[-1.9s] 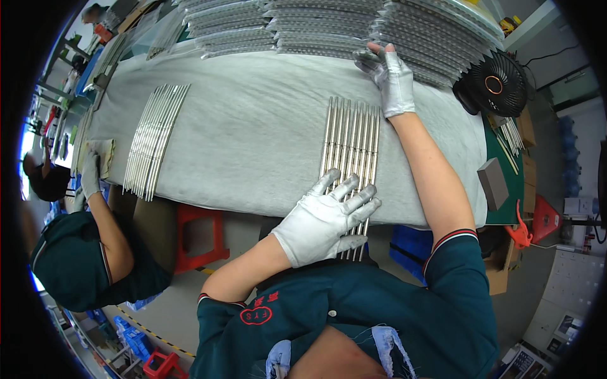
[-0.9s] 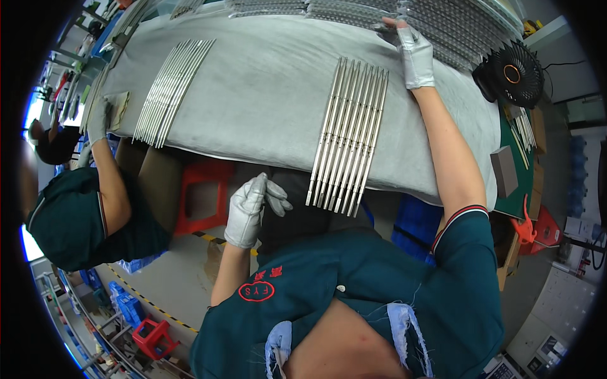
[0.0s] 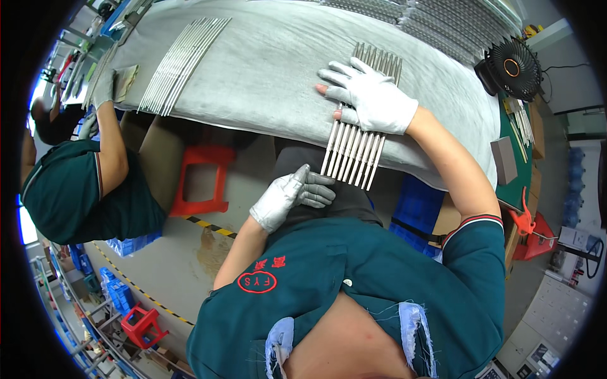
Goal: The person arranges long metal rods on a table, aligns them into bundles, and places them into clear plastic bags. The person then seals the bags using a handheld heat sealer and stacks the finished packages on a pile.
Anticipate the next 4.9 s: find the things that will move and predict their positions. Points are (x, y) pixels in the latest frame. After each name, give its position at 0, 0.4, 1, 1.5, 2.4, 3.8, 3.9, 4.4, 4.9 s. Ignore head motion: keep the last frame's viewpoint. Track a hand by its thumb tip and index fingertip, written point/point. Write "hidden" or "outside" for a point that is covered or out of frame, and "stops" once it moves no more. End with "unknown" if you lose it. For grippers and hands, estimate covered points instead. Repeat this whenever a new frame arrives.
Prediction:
bundle of metal rods: (365, 116) (369, 116) (357, 113) (357, 112) (355, 113) (349, 106) stops
single metal rod: hidden hidden hidden hidden hidden (336, 111) (336, 112) (332, 118) (312, 123)
left hand: (305, 164)/(329, 182) (302, 162)/(326, 179) (340, 179)/(340, 180) (343, 176)/(341, 179) (341, 173)/(339, 179) (316, 151)/(326, 162) (316, 152)/(325, 161) (317, 161)/(316, 154) (284, 144)/(277, 123)
right hand: (335, 115)/(321, 83) (343, 117)/(328, 85) (319, 112)/(305, 80) (317, 111)/(305, 80) (369, 143)/(358, 105) (356, 88)/(322, 87) (358, 88)/(322, 88) (360, 93)/(325, 90) (361, 107)/(364, 86)

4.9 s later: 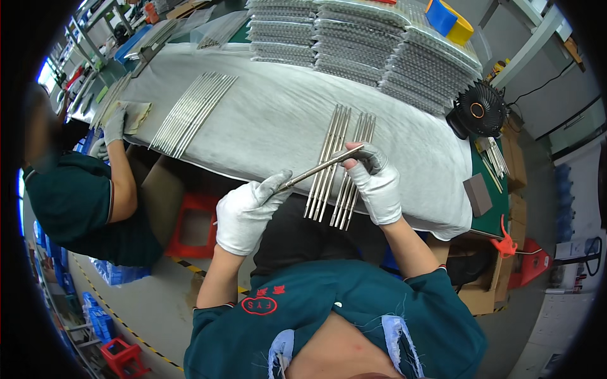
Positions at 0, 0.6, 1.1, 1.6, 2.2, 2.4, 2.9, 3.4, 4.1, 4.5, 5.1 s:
bundle of metal rods: (334, 161) (334, 161) (334, 161) (334, 161) (334, 161) (333, 164) (332, 162) (333, 165) (330, 162) (339, 144) (333, 140)
single metal rod: (305, 175) (297, 179) (296, 180) (333, 159) (312, 163) (313, 160) (314, 157) (316, 157) (312, 157) hidden hidden
left hand: (282, 192)/(277, 175) (286, 190)/(289, 167) (284, 190)/(286, 168) (296, 145)/(294, 122) (294, 197)/(299, 209) (307, 198)/(313, 216) (327, 211)/(322, 231) (331, 213)/(330, 225) (327, 209)/(327, 226) (318, 177)/(343, 188) (283, 207)/(284, 178)
right hand: (344, 162)/(347, 145) (348, 162)/(357, 152) (351, 165)/(360, 154) (323, 169)/(316, 158) (314, 187)/(309, 176) (319, 174)/(307, 151) (327, 166)/(313, 143) (340, 190)/(327, 152) (345, 191)/(311, 172) (333, 130)/(321, 117) (328, 100)/(308, 102)

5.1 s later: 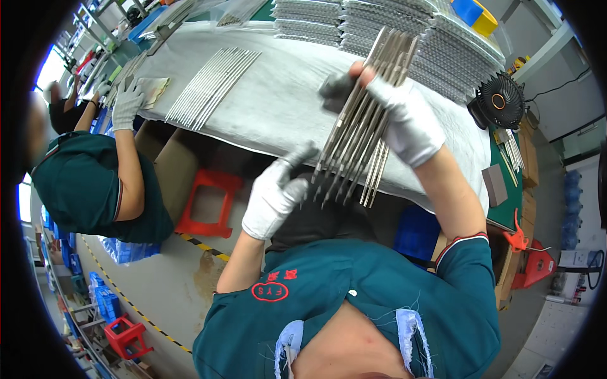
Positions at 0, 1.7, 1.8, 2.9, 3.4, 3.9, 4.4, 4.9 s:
bundle of metal rods: (365, 114) (325, 191) (325, 191) (319, 193) (317, 193) (356, 119) (364, 145) (371, 148)
left hand: (310, 179)/(311, 151) (323, 217)/(337, 224) (323, 218)/(337, 224) (323, 231)/(328, 228) (315, 242)/(324, 229) (294, 196)/(326, 195) (311, 171)/(325, 173) (354, 177)/(356, 197)
right hand: (367, 71)/(343, 73) (326, 182)/(309, 168) (325, 181)/(309, 168) (325, 186)/(299, 178) (301, 209)/(296, 206) (349, 114)/(342, 106) (357, 192)/(330, 150) (375, 194)/(349, 162)

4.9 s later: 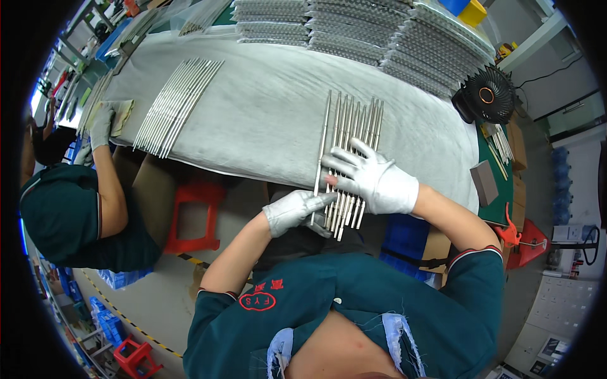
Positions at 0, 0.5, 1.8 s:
bundle of metal rods: (349, 161) (419, 80) (323, 148)
left hand: (333, 193)/(338, 212) (339, 185)/(363, 204) (321, 187)/(331, 194)
right hand: (358, 207)/(327, 178) (389, 72)/(388, 74) (334, 149)/(325, 115)

